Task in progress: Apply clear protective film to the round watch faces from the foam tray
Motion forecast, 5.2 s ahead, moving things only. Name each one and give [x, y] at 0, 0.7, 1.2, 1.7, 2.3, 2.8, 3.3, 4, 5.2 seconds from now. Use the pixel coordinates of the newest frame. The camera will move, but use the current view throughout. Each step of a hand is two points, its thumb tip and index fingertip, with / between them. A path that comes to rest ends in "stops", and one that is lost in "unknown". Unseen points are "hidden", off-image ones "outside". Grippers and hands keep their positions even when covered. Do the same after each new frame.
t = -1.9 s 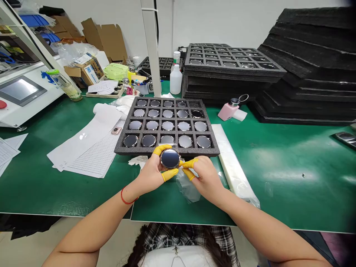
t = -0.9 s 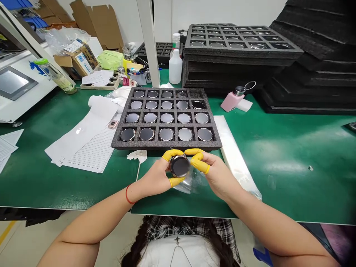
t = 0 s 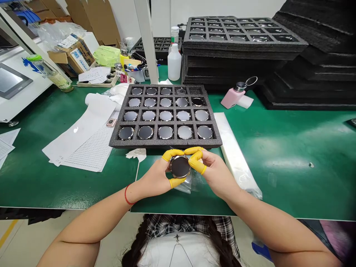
round black watch face: [180, 167] [180, 167] [180, 167] [180, 167] [180, 167] [179, 165] [182, 169] [199, 84] hidden
left hand: [187, 178]/[185, 156] [187, 178]/[185, 157] [187, 178]/[185, 156] [186, 178]/[186, 157] [186, 178]/[185, 157] [186, 177]/[184, 157] [189, 182]/[187, 159] [110, 166]/[125, 134] [168, 175]/[180, 155]
right hand: [188, 162]/[191, 167] [188, 162]/[191, 168] [188, 163]/[190, 167] [188, 164]/[192, 168] [188, 164]/[192, 169] [192, 159]/[190, 158] [183, 157]/[192, 170] [202, 81]/[202, 77] [175, 92]/[178, 88]

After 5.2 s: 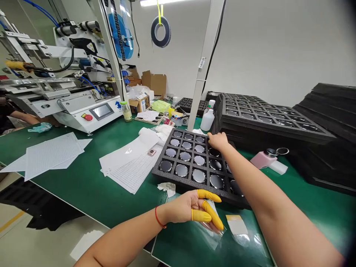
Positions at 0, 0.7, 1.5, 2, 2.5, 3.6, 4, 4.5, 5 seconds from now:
round black watch face: hidden [207, 210] [196, 207] [204, 206] [202, 201] [206, 206] [206, 214] [207, 207] [207, 215]
small white wiping cloth: [215, 212] [215, 212] [215, 212] [212, 214] [216, 216] [209, 209] [208, 207] [217, 213] [211, 208]
left hand: [210, 221]/[219, 204] [219, 234]/[218, 196] [197, 231]/[208, 206] [210, 230]/[211, 200] [211, 222]/[211, 194] [215, 224]/[211, 197] [219, 235]/[215, 206] [216, 225]/[211, 196] [218, 235]/[217, 208]
right hand: [208, 141]/[210, 138] [214, 207]/[212, 209] [231, 222]/[221, 202] [220, 217]/[214, 216] [225, 220]/[219, 215] [217, 219]/[210, 215] [218, 217]/[212, 221] [224, 220]/[219, 225] [219, 218]/[209, 216]

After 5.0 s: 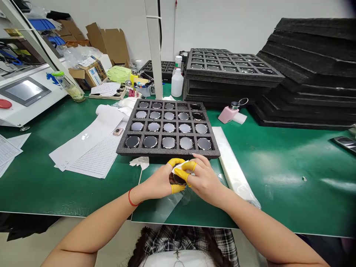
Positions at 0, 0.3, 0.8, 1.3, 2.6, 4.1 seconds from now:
round black watch face: [178, 174] [178, 168] [174, 162] [164, 152] [165, 152] [181, 173]
small white wiping cloth: [179, 168] [183, 161] [175, 173] hidden hidden hidden
clear plastic backing sheet: [166, 206] [166, 206] [166, 206] [176, 185] [180, 199] [180, 199]
left hand: [186, 187]/[186, 166] [184, 181]/[181, 159] [179, 172]/[172, 151] [174, 161]/[163, 143] [175, 159]/[165, 145] [187, 184]/[186, 164]
right hand: [186, 174]/[178, 175] [191, 167]/[185, 169] [185, 178]/[180, 182] [181, 176]/[178, 165] [193, 171]/[190, 176] [189, 170]/[189, 172]

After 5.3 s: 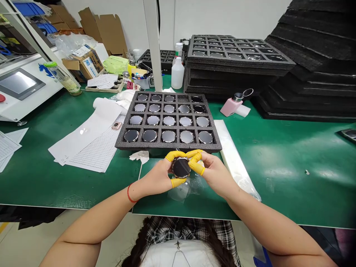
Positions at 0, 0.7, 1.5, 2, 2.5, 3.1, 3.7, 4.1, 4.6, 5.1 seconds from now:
left hand: [186, 179]/[186, 158] [188, 180]/[187, 160] [189, 183]/[187, 161] [189, 184]/[190, 161] [189, 185]/[191, 163] [189, 184]/[191, 162] [187, 184]/[190, 168] [186, 182]/[188, 164] [184, 176]/[182, 155] [184, 174]/[180, 153]
right hand: [190, 165]/[191, 167] [178, 169]/[187, 172] [182, 164]/[180, 166] [178, 168]/[178, 165] [180, 171]/[175, 164] [180, 173]/[176, 166] [179, 173]/[175, 166] [177, 177]/[176, 165] [184, 167]/[186, 169] [183, 171]/[181, 167]

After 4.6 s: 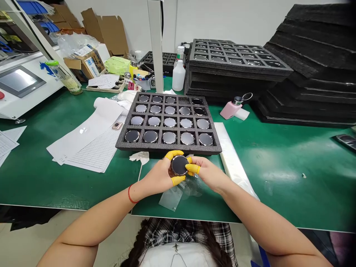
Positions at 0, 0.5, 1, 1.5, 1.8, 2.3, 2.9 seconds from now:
round black watch face: [180, 165] [179, 163] [179, 164] [180, 168] [181, 166] [190, 100] hidden
clear protective film piece: [180, 165] [179, 163] [179, 164] [180, 168] [181, 166] [190, 100] hidden
left hand: [185, 178]/[183, 156] [184, 176]/[181, 154] [186, 176]/[182, 154] [186, 183]/[188, 162] [186, 181]/[187, 160] [182, 180]/[189, 177] [172, 150]/[175, 157]
right hand: [185, 168]/[187, 171] [184, 172]/[181, 169] [183, 173]/[181, 170] [180, 180]/[176, 172] [176, 174]/[177, 169] [192, 101]/[193, 96] [182, 101]/[184, 99]

